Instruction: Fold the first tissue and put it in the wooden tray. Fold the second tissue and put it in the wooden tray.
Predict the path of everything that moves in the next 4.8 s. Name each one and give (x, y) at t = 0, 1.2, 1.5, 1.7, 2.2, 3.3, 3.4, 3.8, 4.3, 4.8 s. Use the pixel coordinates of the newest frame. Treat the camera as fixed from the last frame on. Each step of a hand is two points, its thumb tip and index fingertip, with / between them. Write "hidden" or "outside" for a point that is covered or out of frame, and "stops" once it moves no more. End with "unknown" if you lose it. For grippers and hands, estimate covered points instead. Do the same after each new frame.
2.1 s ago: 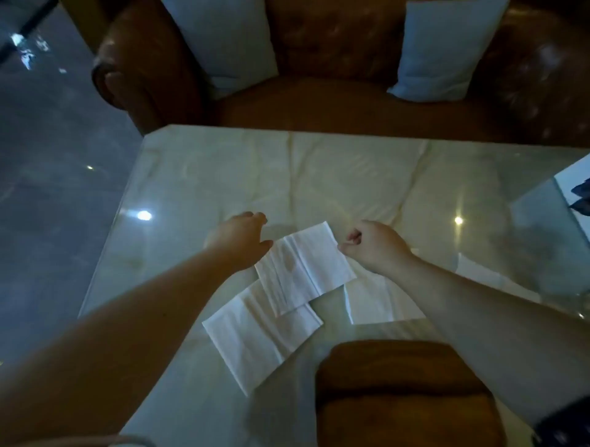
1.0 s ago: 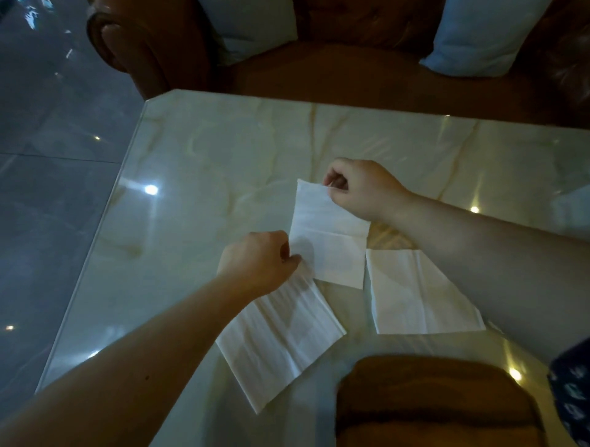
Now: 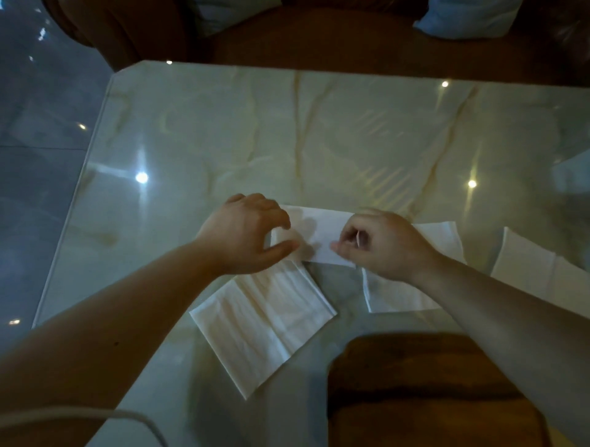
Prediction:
white paper tissue: (316, 235) (418, 362) (445, 425) (442, 419) (423, 422) stops
white paper tissue: (264, 323) (264, 323) (264, 323) (264, 323) (264, 323) (267, 327) (266, 335) (272, 353) (271, 352) (295, 354)
left hand: (296, 242)/(287, 227) (361, 320)/(361, 316) (395, 379)/(395, 374) (395, 379)/(394, 375) (269, 319)/(261, 311) (225, 325)/(211, 306) (231, 313)/(215, 261) (242, 356)/(238, 356) (243, 325)/(239, 301) (250, 341)/(249, 342)
right hand: (332, 247)/(345, 244) (455, 321)/(461, 315) (479, 390)/(486, 388) (478, 387)/(483, 382) (386, 338)/(390, 322) (298, 280)/(295, 278) (297, 288)/(295, 285) (298, 368)/(287, 345) (302, 322)/(308, 308) (318, 324)/(323, 323)

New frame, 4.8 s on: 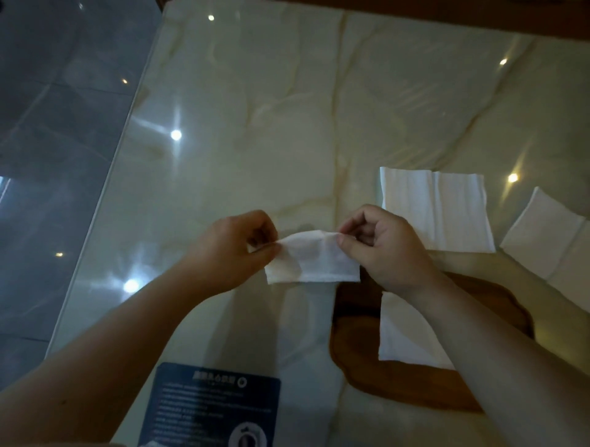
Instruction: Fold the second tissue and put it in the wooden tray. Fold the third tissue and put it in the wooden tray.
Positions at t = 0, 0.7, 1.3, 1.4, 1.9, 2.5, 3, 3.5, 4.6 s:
white paper tissue: (312, 258) (426, 334) (420, 330) (420, 328) (417, 332) stops
white paper tissue: (437, 209) (437, 209) (437, 209) (437, 209) (436, 210) (433, 209) (427, 216) (415, 233) (454, 285)
left hand: (273, 244)/(273, 243) (394, 297)/(404, 296) (400, 291)/(402, 290) (400, 292)/(398, 288) (396, 185)/(392, 166) (385, 187)/(373, 189) (389, 200)/(378, 204) (399, 184)/(391, 179) (423, 246)/(428, 240)
right hand: (335, 237)/(340, 234) (463, 317)/(475, 314) (464, 317)/(467, 310) (464, 314)/(468, 304) (487, 226)/(502, 226) (490, 216)/(496, 218) (475, 199)/(481, 202) (436, 269)/(440, 264) (491, 264)/(503, 258)

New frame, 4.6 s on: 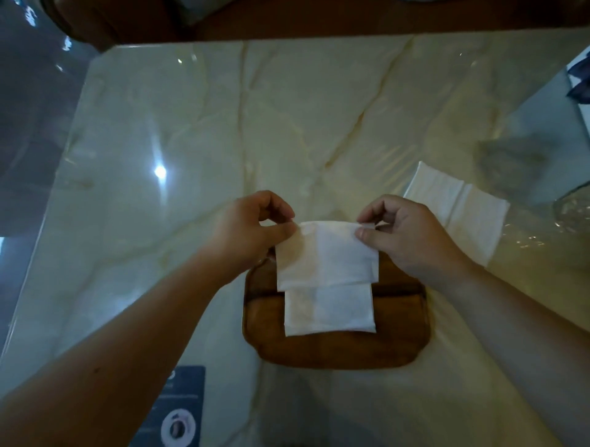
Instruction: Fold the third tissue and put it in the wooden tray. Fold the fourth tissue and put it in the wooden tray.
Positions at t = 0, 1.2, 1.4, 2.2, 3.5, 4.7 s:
white paper tissue: (327, 253) (334, 304) stops
white paper tissue: (458, 208) (458, 208) (458, 211) (445, 209) (432, 212) (424, 211)
left hand: (293, 224)/(290, 218) (359, 219)/(353, 214) (399, 195)/(390, 191) (416, 241)/(403, 242) (397, 195)/(393, 195) (395, 188)/(399, 186)
right hand: (353, 231)/(358, 223) (461, 238)/(474, 234) (483, 244)/(498, 247) (483, 209)/(492, 209) (467, 214)/(464, 205) (450, 206)/(456, 205)

